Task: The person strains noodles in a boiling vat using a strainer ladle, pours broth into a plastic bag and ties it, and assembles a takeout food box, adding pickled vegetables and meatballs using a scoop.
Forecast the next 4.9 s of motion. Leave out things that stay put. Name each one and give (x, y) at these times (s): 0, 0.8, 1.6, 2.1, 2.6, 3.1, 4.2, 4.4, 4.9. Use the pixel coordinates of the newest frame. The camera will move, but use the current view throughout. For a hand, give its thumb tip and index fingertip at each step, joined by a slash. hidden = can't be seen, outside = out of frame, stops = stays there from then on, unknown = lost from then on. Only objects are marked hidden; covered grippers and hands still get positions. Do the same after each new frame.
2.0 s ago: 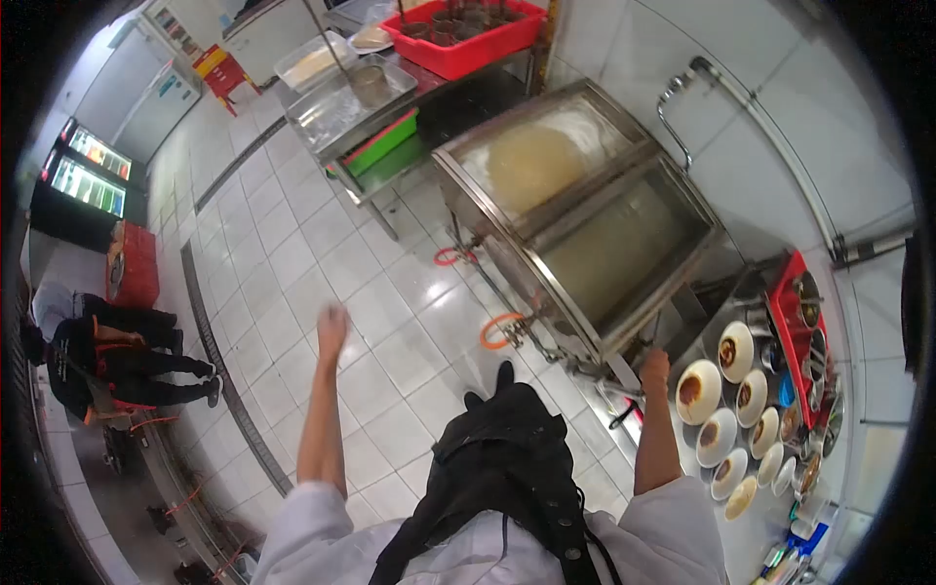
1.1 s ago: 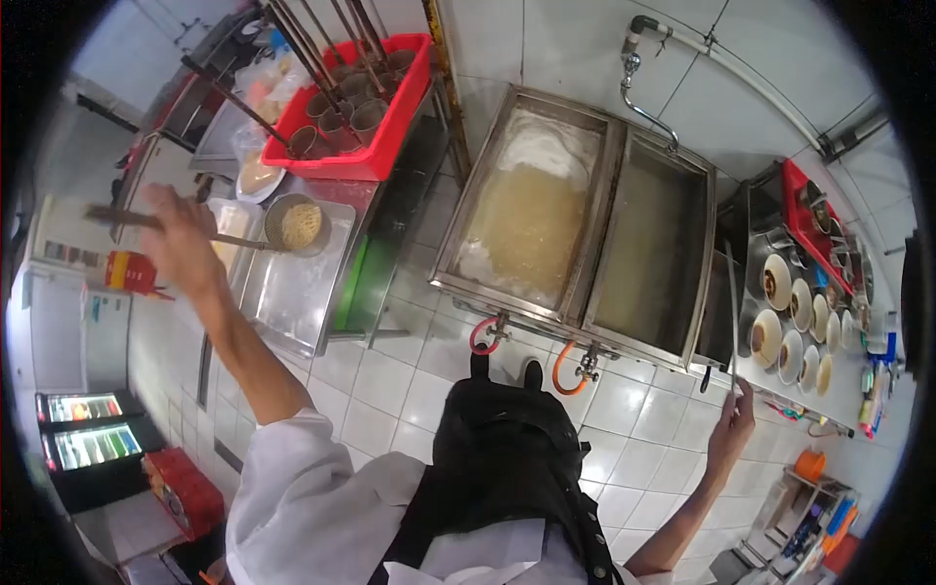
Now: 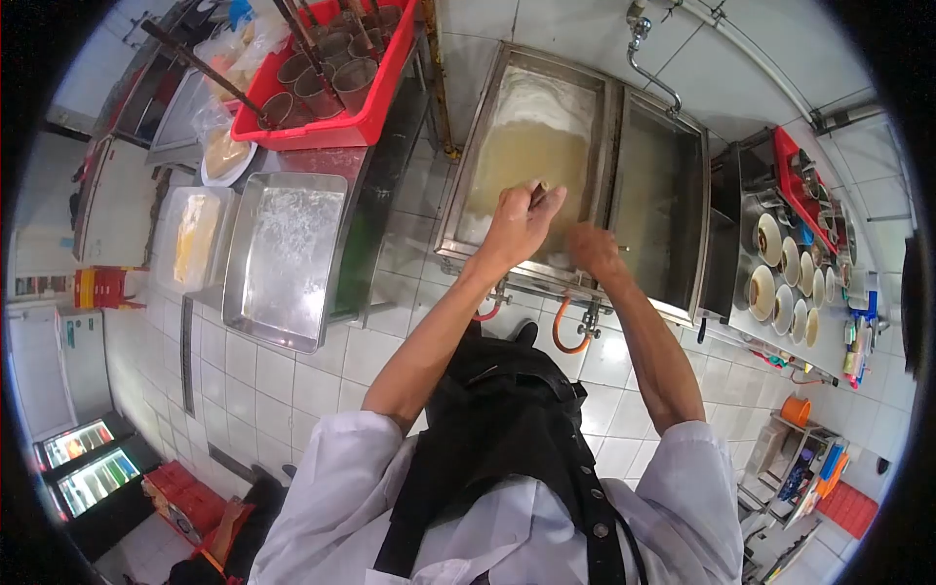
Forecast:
long-handled noodle strainer: (537, 197) (524, 231) (524, 231) (524, 231) (524, 231) (524, 231) (524, 231) (527, 234) (534, 244)
long metal tongs: (617, 249) (542, 234) (533, 227) (537, 235) (539, 230) (555, 232) (548, 240) (565, 237) (612, 230)
left hand: (560, 191)/(544, 200) (429, 388)/(431, 399) (436, 421)/(440, 425) (433, 420)/(438, 423) (436, 422)/(441, 424) (435, 419)/(441, 422) (462, 267)/(454, 254) (556, 141)/(544, 141) (556, 136)/(538, 174)
right hand: (576, 236)/(577, 236) (556, 235)/(559, 238) (552, 228)/(552, 231) (553, 235)/(555, 235) (557, 228)/(557, 229) (567, 221)/(570, 218) (562, 226)/(562, 224) (559, 212)/(559, 208) (555, 230)/(559, 231)

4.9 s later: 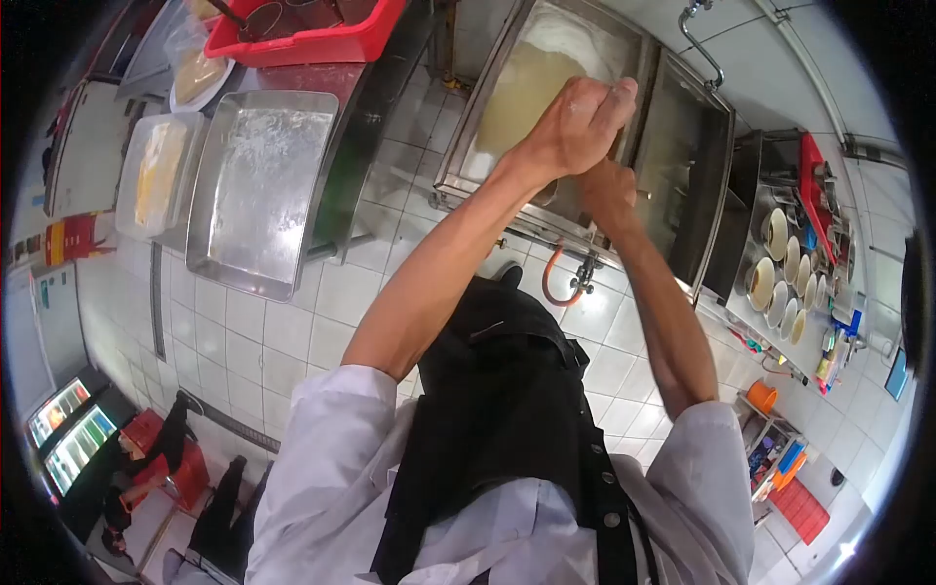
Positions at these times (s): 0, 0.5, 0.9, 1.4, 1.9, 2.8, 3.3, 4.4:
long-handled noodle strainer: (546, 190) (553, 191) (559, 192) (552, 193) (559, 196) (555, 197) (552, 184) (659, 242)
long metal tongs: (641, 193) (637, 183) (639, 176) (630, 185) hidden hidden (632, 208) (723, 248)
left hand: (633, 83)/(595, 119) (634, 87)/(592, 120) (637, 87)/(597, 119) (636, 83)/(596, 113) (637, 87)/(594, 118) (639, 84)/(597, 116) (637, 87)/(593, 120) (661, 255)/(645, 241)
right hand: (578, 180)/(581, 183) (576, 184)/(577, 185) (574, 168)/(577, 166) (570, 170)/(572, 166) (582, 163)/(587, 166) (577, 168)/(579, 167) (579, 184)/(583, 189) (714, 284)/(715, 275)

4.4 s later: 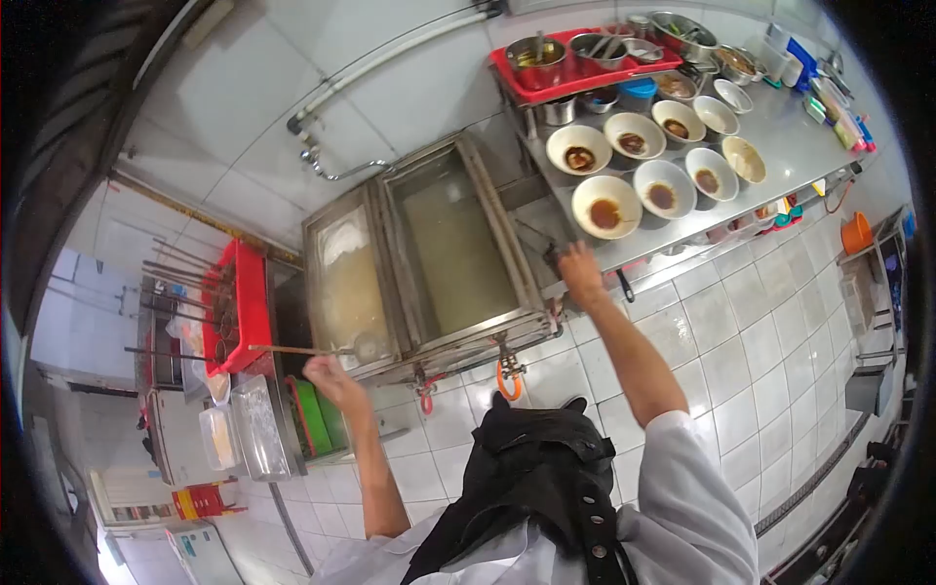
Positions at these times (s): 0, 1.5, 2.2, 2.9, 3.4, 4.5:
left hand: (331, 360)/(326, 360) (879, 234)/(878, 238) (869, 131)/(869, 136) (854, 140)/(849, 132) (847, 135)/(841, 125) (847, 114)/(839, 102)
right hand: (569, 269)/(565, 260) (891, 224)/(882, 216) (862, 144)/(860, 141) (834, 110)/(832, 110) (838, 117)/(837, 117) (837, 103)/(837, 102)

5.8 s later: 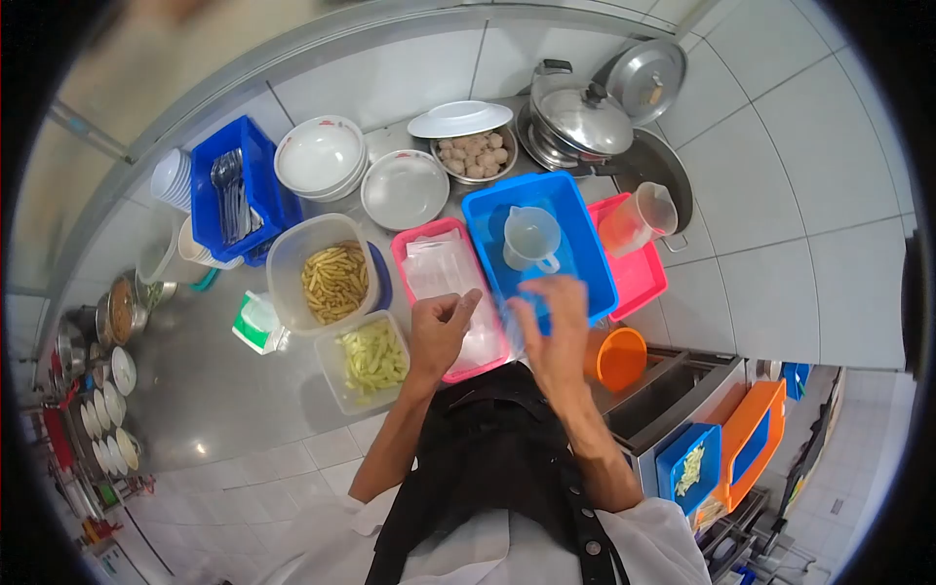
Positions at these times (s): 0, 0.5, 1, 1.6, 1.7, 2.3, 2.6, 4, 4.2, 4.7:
small clear plastic bag: (494, 312) (499, 326) (494, 331) (527, 313) (516, 313) (569, 298) (569, 287) (572, 312) stops
clear plastic measuring jug: (531, 240) (531, 240) (531, 240) (531, 240) (531, 240) (531, 240) (531, 240) (615, 334) (603, 337) (601, 334)
left hand: (476, 295)/(472, 320) (501, 313)/(499, 329) (485, 322)/(478, 336) (481, 333)/(479, 331) (511, 336)/(506, 336) (571, 312)/(562, 309) (567, 312)/(561, 306) (558, 324)/(554, 329) (561, 321)/(559, 321) (565, 319)/(560, 326)
right hand: (529, 294)/(544, 281) (507, 328)/(503, 326) (502, 319)/(498, 319) (530, 328)/(523, 336) (524, 324)/(515, 332) (582, 311)/(583, 306) (585, 309)/(582, 294) (644, 349)/(646, 337) (632, 354)/(635, 343) (629, 352)/(632, 342)

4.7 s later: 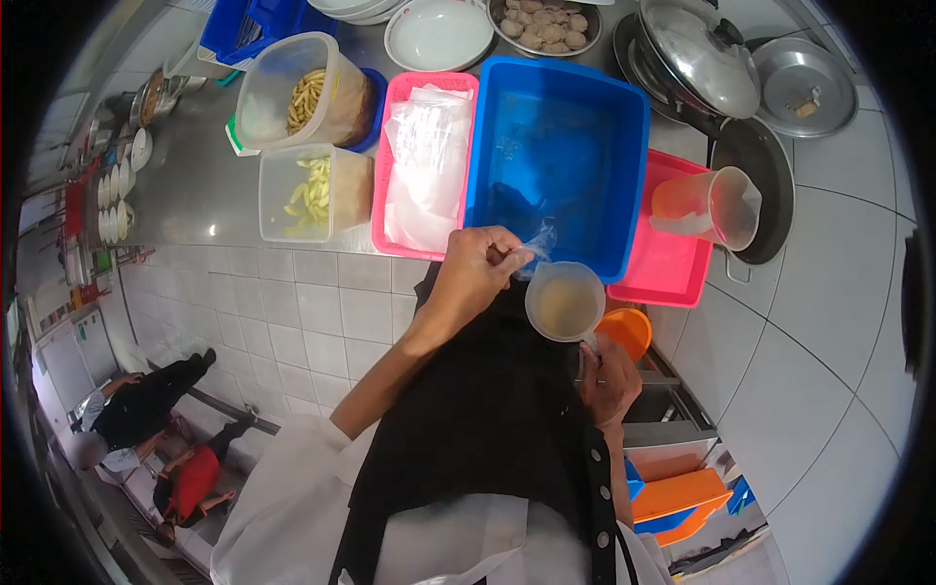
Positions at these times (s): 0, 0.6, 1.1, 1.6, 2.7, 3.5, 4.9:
small clear plastic bag: (538, 244) (538, 248) (537, 250) (528, 254) (526, 263) (521, 261) (519, 256)
left hand: (530, 254)/(520, 258) (532, 254)/(524, 253) (528, 261)/(530, 250) (522, 253)/(522, 246) (519, 264)/(518, 266) stops

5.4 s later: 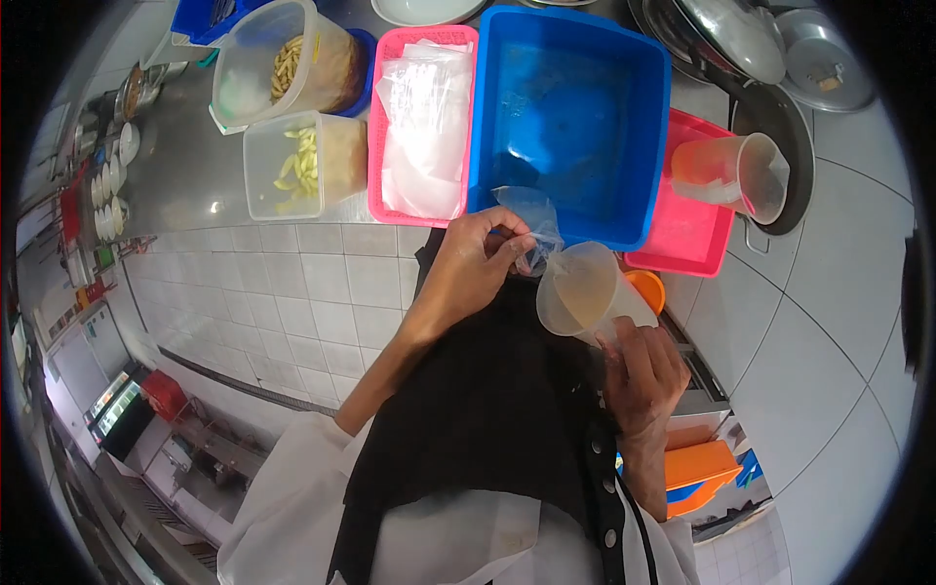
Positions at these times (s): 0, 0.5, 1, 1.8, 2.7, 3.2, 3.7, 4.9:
small clear plastic bag: (532, 224) (525, 223) (518, 217) hidden (521, 208) (661, 120) hidden hidden
clear plastic measuring jug: (582, 291) (635, 247) (595, 73) (595, 73) (595, 73) (595, 73) (595, 73) hidden
left hand: (532, 239)/(528, 243) (517, 238)/(515, 239) (517, 243)/(513, 248) (516, 204)/(510, 195) (495, 233)/(515, 189) (629, 184)/(648, 144) (588, 228)/(594, 190) (162, 326)/(157, 327)
right hand: (601, 335)/(620, 319) (663, 300)/(672, 286) (610, 173)/(620, 154) (549, 211)/(556, 194) (556, 219)/(542, 209) (709, 165)/(706, 130) (626, 230)/(623, 217) (158, 328)/(156, 327)

